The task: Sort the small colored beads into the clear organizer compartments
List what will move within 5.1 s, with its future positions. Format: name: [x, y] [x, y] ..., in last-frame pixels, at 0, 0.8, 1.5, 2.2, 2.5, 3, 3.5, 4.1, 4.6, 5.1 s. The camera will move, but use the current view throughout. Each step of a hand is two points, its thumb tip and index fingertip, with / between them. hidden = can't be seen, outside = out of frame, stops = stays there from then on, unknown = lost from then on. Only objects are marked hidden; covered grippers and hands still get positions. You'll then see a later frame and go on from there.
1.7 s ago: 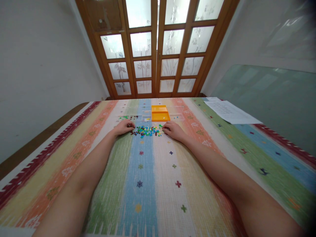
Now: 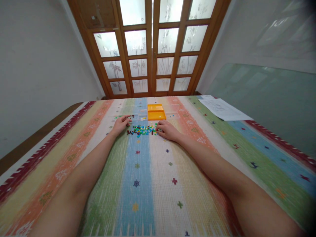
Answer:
small blue bead: hidden hidden hidden [142, 131] [157, 117] [169, 111] hidden hidden hidden hidden
small blue bead: hidden hidden hidden hidden hidden hidden hidden [142, 133] [167, 112] [167, 113]
left hand: [130, 120]/[131, 117] [133, 124]/[135, 121] [134, 124]/[136, 122] [133, 124]/[136, 123] [133, 124]/[136, 123] [133, 125]/[136, 124] [133, 125]/[136, 124] [133, 125]/[136, 124] [142, 136]/[140, 136] [140, 138]/[141, 139]
right hand: [157, 131]/[156, 132] [163, 115]/[162, 115] [144, 134]/[140, 132] [144, 134]/[141, 134] [158, 118]/[156, 118] [172, 111]/[169, 112] [144, 132]/[141, 132] [142, 135]/[142, 135] [168, 114]/[166, 114] [169, 115]/[166, 115]

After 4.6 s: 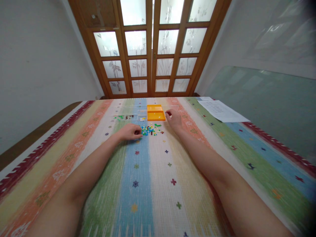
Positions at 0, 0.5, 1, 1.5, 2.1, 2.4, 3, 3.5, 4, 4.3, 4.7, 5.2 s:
small green bead: hidden [141, 135] [128, 117] [116, 115] hidden hidden hidden hidden hidden hidden hidden hidden
small dark bead: hidden hidden hidden hidden hidden [128, 130] [129, 125] [126, 118] [128, 116] hidden hidden hidden
left hand: [141, 136]/[139, 137] [139, 138]/[140, 139] [128, 118]/[127, 119] [118, 117]/[117, 114] [125, 131]/[128, 130] [126, 133]/[128, 132] [128, 127]/[129, 128] [126, 120]/[126, 120] [129, 117]/[129, 115] [127, 120]/[128, 118] [128, 127]/[130, 126] [128, 127]/[129, 126]
right hand: [167, 114]/[165, 114] [168, 116]/[166, 115] [162, 119]/[159, 119] [162, 120]/[159, 120] stops

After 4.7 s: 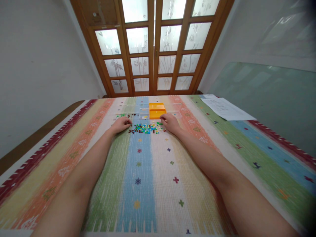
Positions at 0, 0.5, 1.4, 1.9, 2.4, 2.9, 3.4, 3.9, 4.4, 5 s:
small green bead: hidden [131, 124] [118, 113] hidden hidden hidden hidden hidden hidden hidden
small blue bead: hidden hidden hidden hidden hidden hidden hidden hidden [148, 126] [172, 113]
left hand: [131, 126]/[132, 125] [131, 125]/[131, 125] [118, 115]/[118, 112] [139, 134]/[141, 123] [136, 132]/[138, 123] [137, 128]/[139, 124] [141, 129]/[144, 126] stops
right hand: [163, 120]/[160, 120] [163, 120]/[160, 120] [162, 120]/[160, 120] [162, 120]/[160, 120] [162, 120]/[160, 121] [162, 120]/[160, 121] [152, 126]/[149, 124] [147, 130]/[143, 130] [150, 127]/[146, 127] [173, 113]/[171, 115]

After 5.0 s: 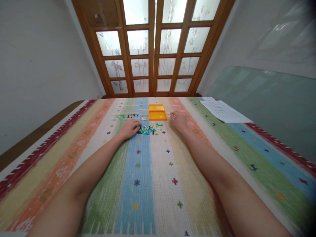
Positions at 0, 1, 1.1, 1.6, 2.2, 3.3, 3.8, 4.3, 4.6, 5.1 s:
small yellow bead: hidden hidden hidden hidden [152, 126] [147, 115] hidden hidden hidden hidden
small yellow bead: hidden hidden hidden hidden hidden hidden [138, 123] [139, 123] [144, 118] [147, 113]
right hand: [172, 114]/[170, 116] [154, 127]/[153, 127] [154, 126]/[153, 127] [154, 127]/[154, 127] [154, 127]/[153, 127] [148, 116]/[147, 115] [143, 122]/[141, 122] [140, 123]/[140, 124] [145, 120]/[144, 119] [148, 115]/[146, 114]

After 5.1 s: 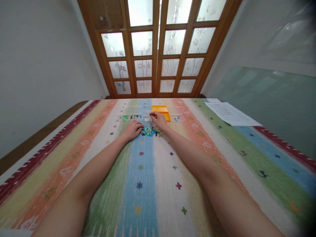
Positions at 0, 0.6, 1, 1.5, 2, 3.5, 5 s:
small blue bead: hidden hidden hidden [150, 125] [160, 117] hidden hidden
right hand: [152, 116]/[149, 115] [150, 125]/[150, 125] [150, 117]/[148, 115] [151, 126]/[148, 125] [161, 117]/[160, 117] [163, 120]/[162, 119] [158, 124]/[157, 123]

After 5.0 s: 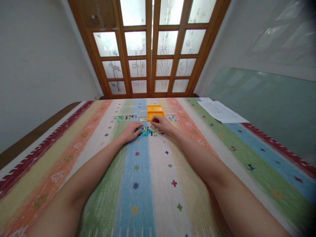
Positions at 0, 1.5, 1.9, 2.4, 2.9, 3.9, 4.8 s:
small white bead: hidden [151, 124] [152, 125] [159, 116] hidden hidden hidden
left hand: [142, 130]/[145, 126] [118, 119]/[118, 115] [122, 120]/[124, 117] [130, 124]/[133, 123] [134, 126]/[137, 126] [134, 127]/[137, 126] [132, 127]/[136, 128]
right hand: [153, 123]/[152, 123] [153, 125]/[150, 124] [153, 125]/[151, 127] [159, 116]/[158, 117] [152, 120]/[149, 120] [146, 125]/[144, 126] [149, 121]/[147, 122]

